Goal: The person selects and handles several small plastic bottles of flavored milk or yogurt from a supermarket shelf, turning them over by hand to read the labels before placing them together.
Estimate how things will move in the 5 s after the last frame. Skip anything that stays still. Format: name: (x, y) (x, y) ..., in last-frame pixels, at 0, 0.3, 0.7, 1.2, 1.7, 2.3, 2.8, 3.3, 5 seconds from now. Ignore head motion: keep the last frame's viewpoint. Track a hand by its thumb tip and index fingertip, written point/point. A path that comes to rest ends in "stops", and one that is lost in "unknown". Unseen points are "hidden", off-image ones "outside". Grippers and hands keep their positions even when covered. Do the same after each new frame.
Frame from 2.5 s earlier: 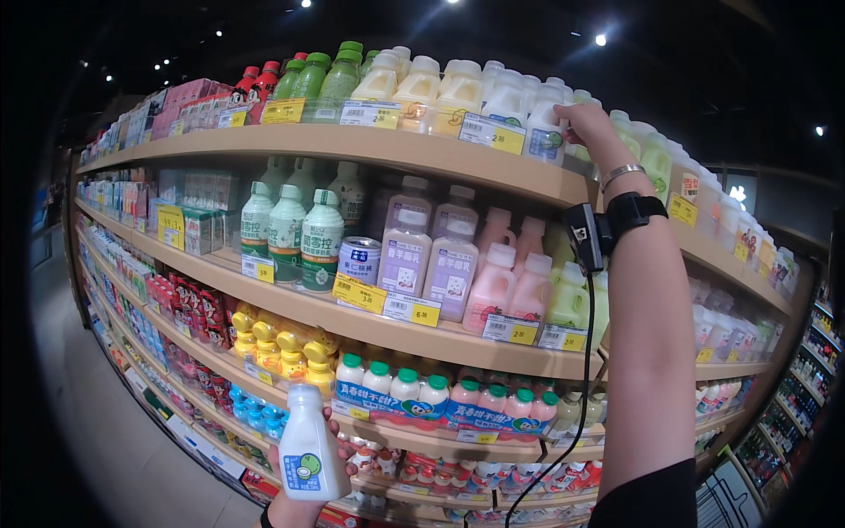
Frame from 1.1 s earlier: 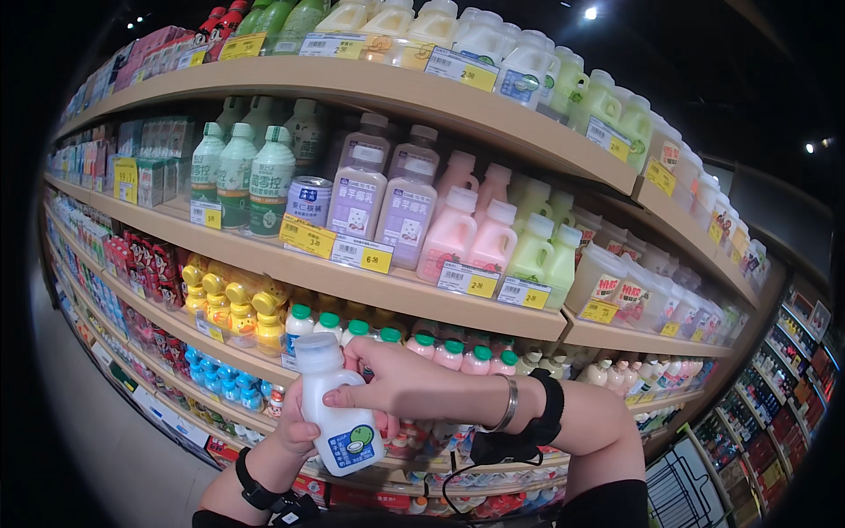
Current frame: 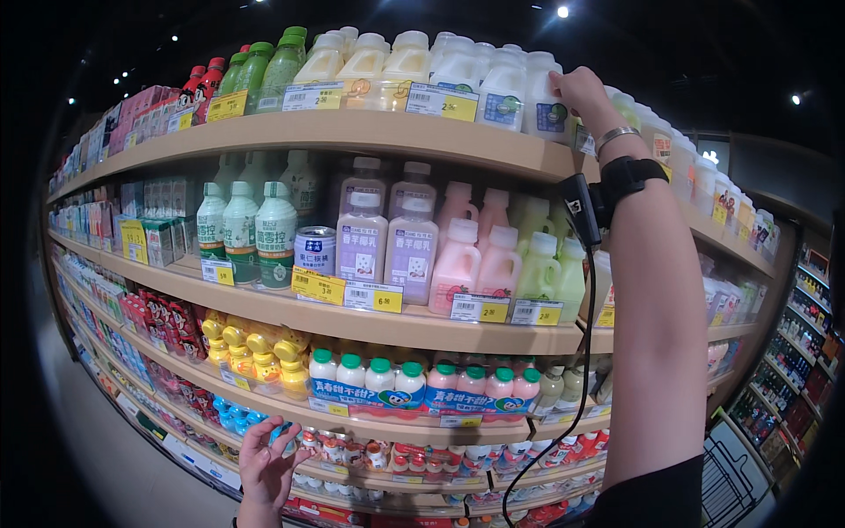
green melon milk bottle: (625, 116) (625, 116) (591, 116) (610, 107) (370, 377) (347, 404) (332, 443) (378, 478) outside
green melon milk bottle: (625, 130) (625, 130) (625, 130) (625, 130) (625, 130) (608, 124) (678, 136) (475, 473) outside
left hand: (267, 452)/(270, 423) (263, 452)/(268, 427) (264, 450)/(269, 426) (284, 450)/(286, 428) (396, 450)/(378, 364) (390, 461)/(399, 381) (395, 489)/(384, 413) (426, 521)/(413, 470) outside
right hand: (547, 71)/(559, 85) (541, 92)/(554, 101) (585, 85)/(604, 91) (609, 85)/(625, 92) (419, 352)/(442, 327) (611, 115)/(625, 123) (710, 160)/(699, 150) (510, 440)/(480, 445) outside

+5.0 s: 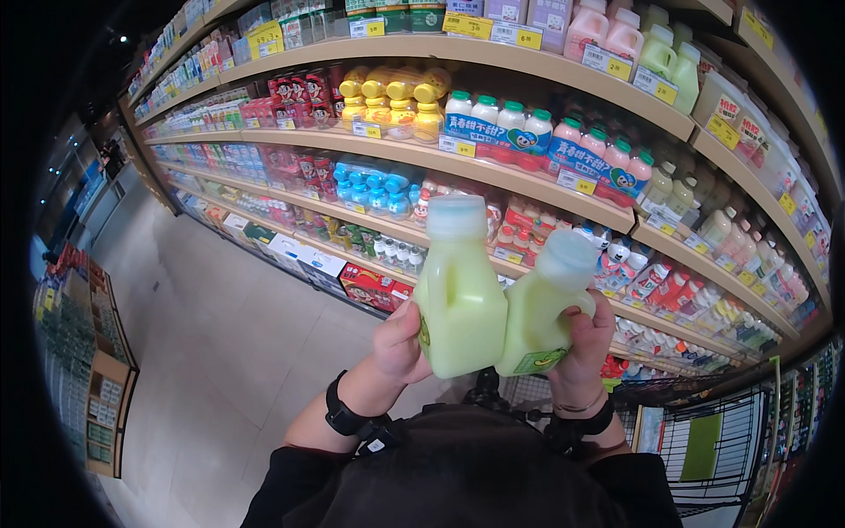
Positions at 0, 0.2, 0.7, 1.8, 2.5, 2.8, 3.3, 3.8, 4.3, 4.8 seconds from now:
green melon milk bottle: (461, 290) (478, 285) (486, 316) (505, 328) (519, 327) (525, 325) (511, 319) (481, 314) (417, 325) (398, 314)
green melon milk bottle: (544, 306) (552, 304) (569, 324) (574, 340) (592, 340) (596, 338) (584, 330) (557, 325) (496, 324) (475, 299)
left hand: (412, 303)/(467, 271) (447, 289)/(462, 256) (454, 353)/(492, 292) (463, 344)/(519, 306) (483, 341)/(535, 304) (489, 341)/(546, 301) (469, 331)/(530, 296) (434, 321)/(508, 287) (363, 350)/(440, 297) (347, 349)/(416, 285)
right hand: (577, 312)/(560, 311) (577, 310)/(568, 304) (596, 321)/(587, 312) (597, 329)/(590, 320) (616, 333)/(605, 331) (620, 332)/(609, 329) (624, 326)/(605, 298) (595, 318)/(579, 307) (532, 309)/(515, 309) (509, 275)/(486, 276)

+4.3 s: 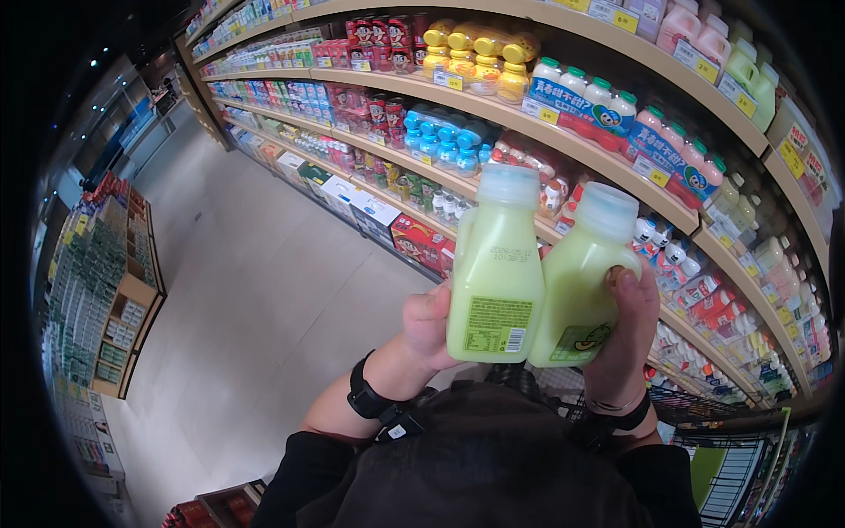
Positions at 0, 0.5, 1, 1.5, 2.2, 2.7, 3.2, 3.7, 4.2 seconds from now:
green melon milk bottle: (498, 268) (480, 252) (527, 222) (571, 222) (580, 200) (570, 199) (543, 205) (517, 202) (499, 195)
green melon milk bottle: (584, 279) (567, 249) (597, 212) (625, 214) (641, 195) (633, 195) (604, 198) (580, 198) (568, 188)
left hand: (438, 283)/(521, 245) (422, 278)/(499, 229) (494, 242)/(535, 198) (575, 235)/(582, 200) (554, 223)/(584, 184) (550, 222)/(573, 185) (527, 222)/(548, 194) (476, 219)/(524, 200) (461, 209)/(504, 192)
right hand: (618, 272)/(600, 269) (604, 232)/(576, 230) (622, 197)/(603, 197) (652, 200)/(624, 196) (672, 188)/(644, 184) (660, 190)/(635, 182) (623, 190)/(607, 184) (598, 178)/(582, 166) (584, 166)/(571, 157)

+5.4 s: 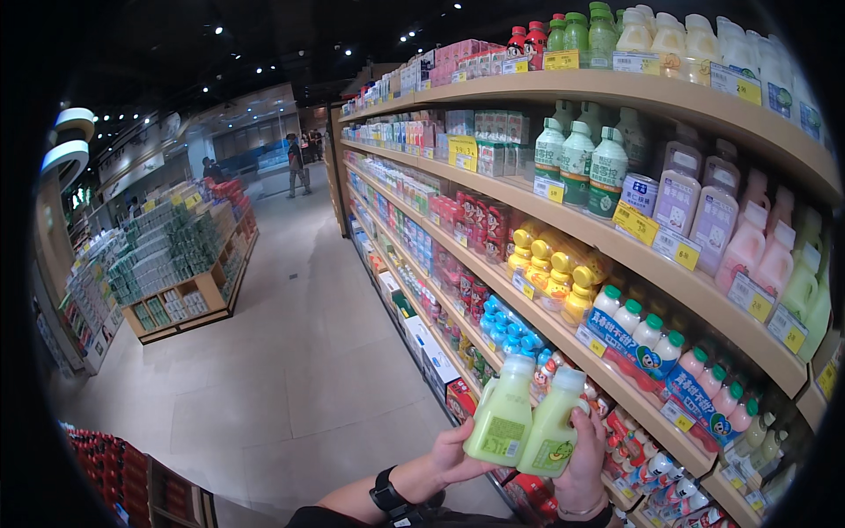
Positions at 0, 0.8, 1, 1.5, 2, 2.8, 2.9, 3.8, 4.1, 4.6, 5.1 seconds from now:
green melon milk bottle: hidden (496, 420) (491, 424) (495, 439) (513, 406) (517, 386) (530, 386) (625, 318) (688, 319) hidden hidden
green melon milk bottle: (553, 425) (548, 434) (543, 436) (549, 450) (560, 430) hidden hidden hidden hidden hidden hidden
right hand: (576, 410)/(567, 399) (570, 421)/(563, 407) (568, 425)/(556, 408) (575, 439)/(561, 422) (570, 433)/(575, 433) unknown

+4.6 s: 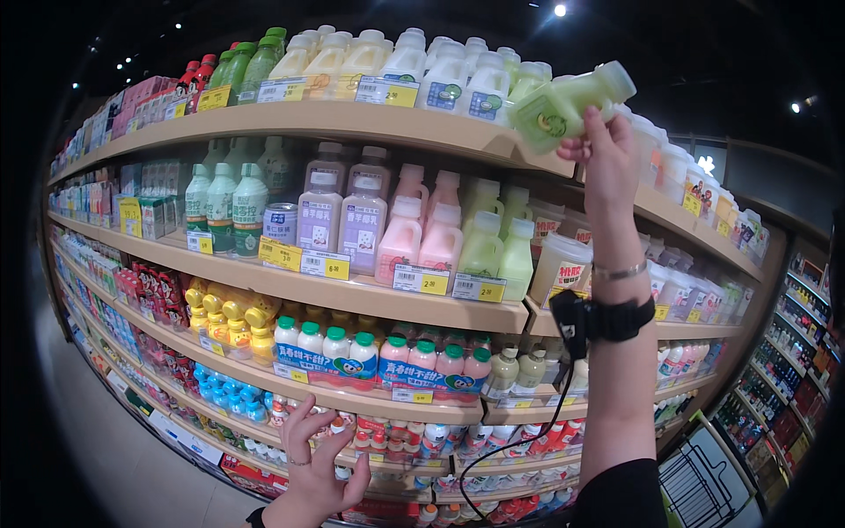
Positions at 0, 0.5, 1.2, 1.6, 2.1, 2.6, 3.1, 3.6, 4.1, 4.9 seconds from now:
green melon milk bottle: (516, 260) (516, 260) (516, 260) (514, 255) (530, 278) (412, 431) (422, 446) (401, 426) (552, 244) (518, 252)
left hand: (358, 459)/(346, 433) (335, 462)/(327, 441) (357, 452)/(353, 433) (345, 459)/(338, 441) (360, 451)/(346, 416) (426, 481)/(396, 414) (426, 490)/(414, 427) (357, 428)/(420, 413) (394, 386)/(421, 395) (393, 386)/(411, 392)
right hand: (595, 104)/(580, 112) (582, 94)/(585, 106) (578, 108)/(592, 99) (506, 236)/(537, 214) (553, 249)/(577, 216) (425, 406)/(430, 369) (445, 415)/(425, 398) (418, 430)/(410, 396) (556, 236)/(578, 231) (500, 240)/(508, 248)

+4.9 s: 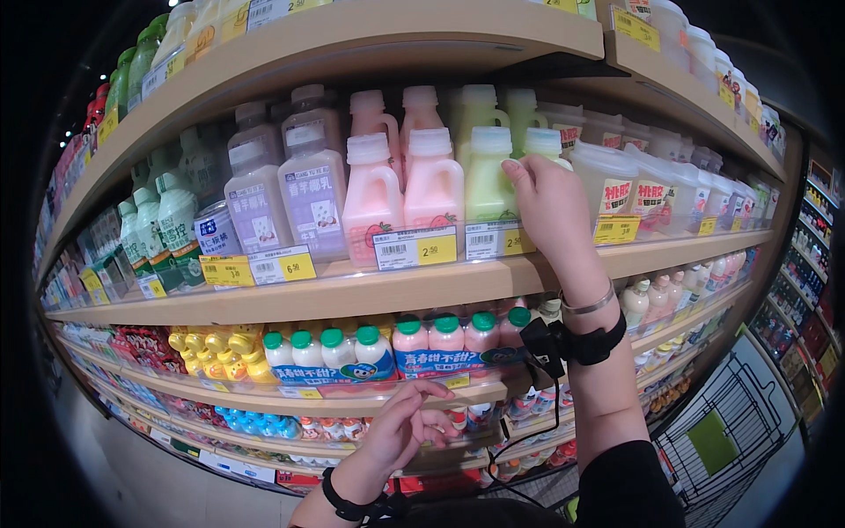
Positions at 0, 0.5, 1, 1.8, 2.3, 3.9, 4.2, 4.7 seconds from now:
green melon milk bottle: (491, 183) (609, 254) (626, 297) (499, 151) (480, 187) (502, 167) stops
pink strawberry milk bottle: (433, 187) (433, 187) (433, 187) (433, 187) (433, 187) (461, 348) (446, 148) (466, 191)
left hand: (414, 394)/(439, 393) (411, 406)/(435, 399) (421, 419)/(445, 414) (417, 434)/(440, 425) (421, 433)/(440, 425) (460, 428)/(493, 433) (411, 398)/(412, 396) (356, 387)/(349, 378)
right hand: (509, 165)/(522, 173) (605, 200)/(585, 200) (624, 238)/(601, 245) (525, 121)/(538, 130) (464, 160)/(492, 152) (450, 344)/(415, 334) (493, 130)/(481, 142) (457, 167)/(481, 166)

